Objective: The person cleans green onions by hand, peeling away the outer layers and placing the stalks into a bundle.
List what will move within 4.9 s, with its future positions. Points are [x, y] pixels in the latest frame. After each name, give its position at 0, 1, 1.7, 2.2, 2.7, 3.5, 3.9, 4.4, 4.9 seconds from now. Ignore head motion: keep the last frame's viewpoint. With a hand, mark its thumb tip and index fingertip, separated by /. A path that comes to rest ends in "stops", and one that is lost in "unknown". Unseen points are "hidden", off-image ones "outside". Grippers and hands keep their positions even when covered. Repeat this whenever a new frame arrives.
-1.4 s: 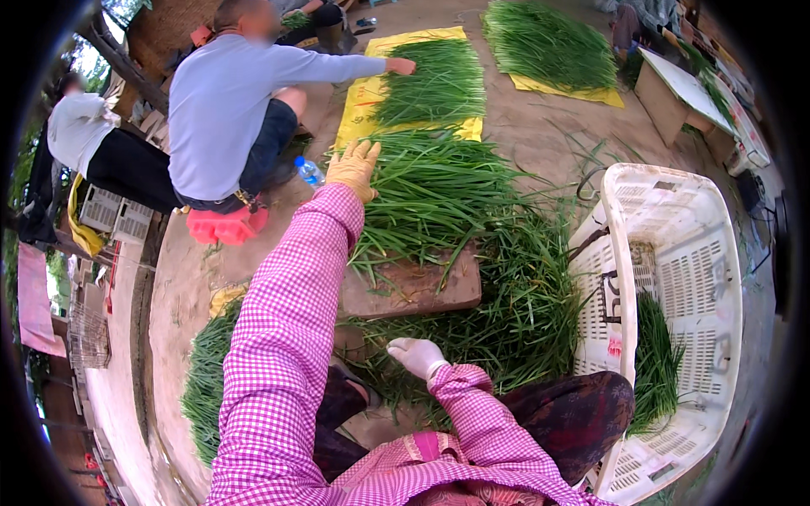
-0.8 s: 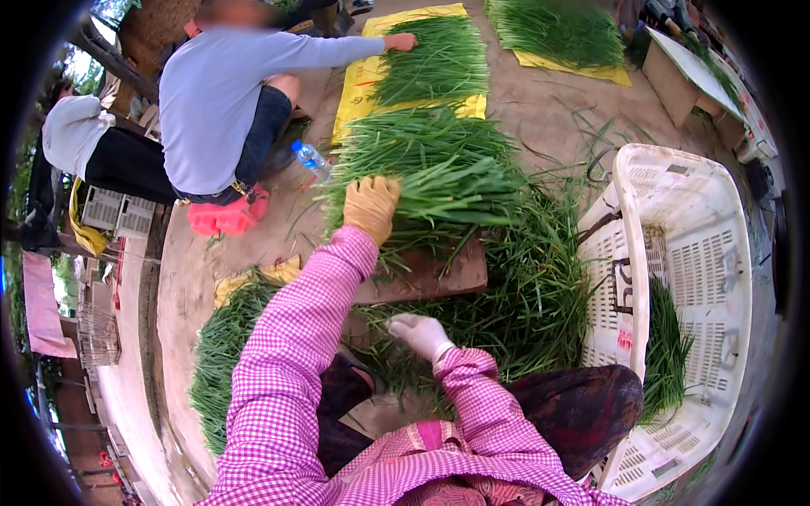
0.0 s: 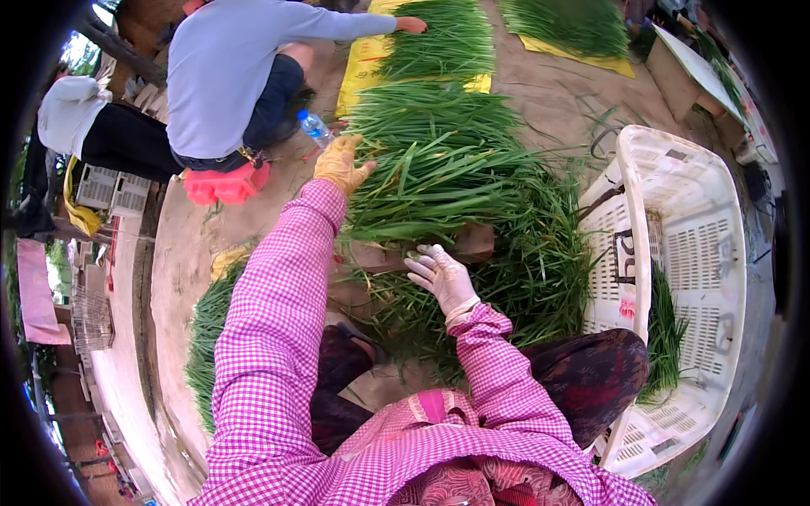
bunch of green onions: [430, 192] [440, 214] [444, 221] [447, 220] [444, 218] [438, 219] [448, 216] [442, 215] [449, 219]
left hand: [368, 163]/[357, 139] [375, 187]/[359, 178] [418, 241]/[422, 242] [420, 277]/[422, 245] [413, 267]/[413, 241] [419, 287]/[422, 251] [412, 275]/[405, 238] [415, 278]/[413, 236] [418, 276]/[418, 235]
right hand: [439, 245]/[422, 248] [450, 241]/[446, 257] [448, 242]/[436, 236] [431, 256]/[443, 237] [438, 267]/[448, 242] [425, 272]/[436, 245] [440, 267]/[448, 247] [424, 271]/[434, 244] [445, 263]/[452, 246]

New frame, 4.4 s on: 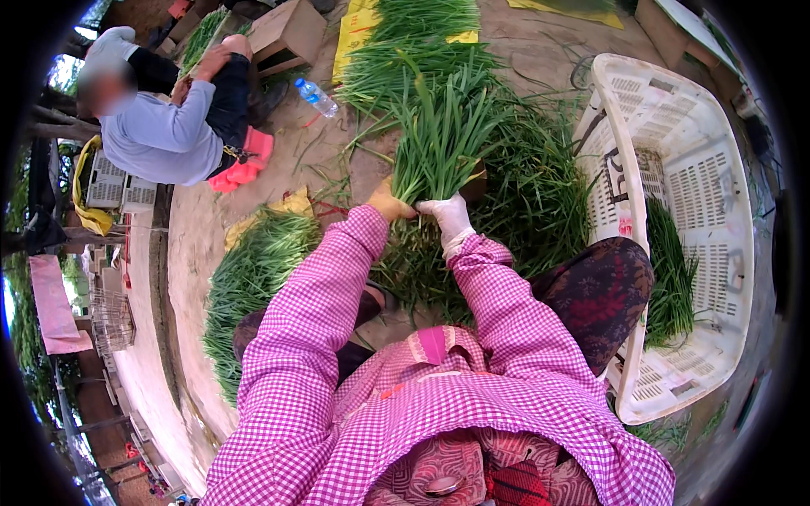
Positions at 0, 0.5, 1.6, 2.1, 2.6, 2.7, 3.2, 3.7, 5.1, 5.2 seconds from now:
bunch of green onions: [433, 152] [439, 154] [299, 112] [243, 147] [283, 137] [314, 131] [451, 146] [448, 148] [256, 117] [256, 117]
smaller bunch of green onions: hidden hidden [488, 126] [478, 91] [432, 89] stops
left hand: [414, 214]/[409, 177] [415, 210]/[413, 174] [297, 175]/[282, 143] [262, 196]/[270, 193] [297, 197]/[303, 183] [331, 204]/[328, 180] [406, 251]/[400, 182] [389, 265]/[385, 190] [388, 265]/[399, 249] [389, 260]/[399, 244]
right hand: [418, 203]/[427, 178] [438, 192]/[444, 178] [471, 162]/[464, 161] [433, 119]/[436, 119] [380, 184]/[391, 158] [353, 208]/[359, 183] [418, 184]/[403, 178] [434, 148]/[420, 133] [258, 15]/[264, 22] [239, 25]/[245, 34]

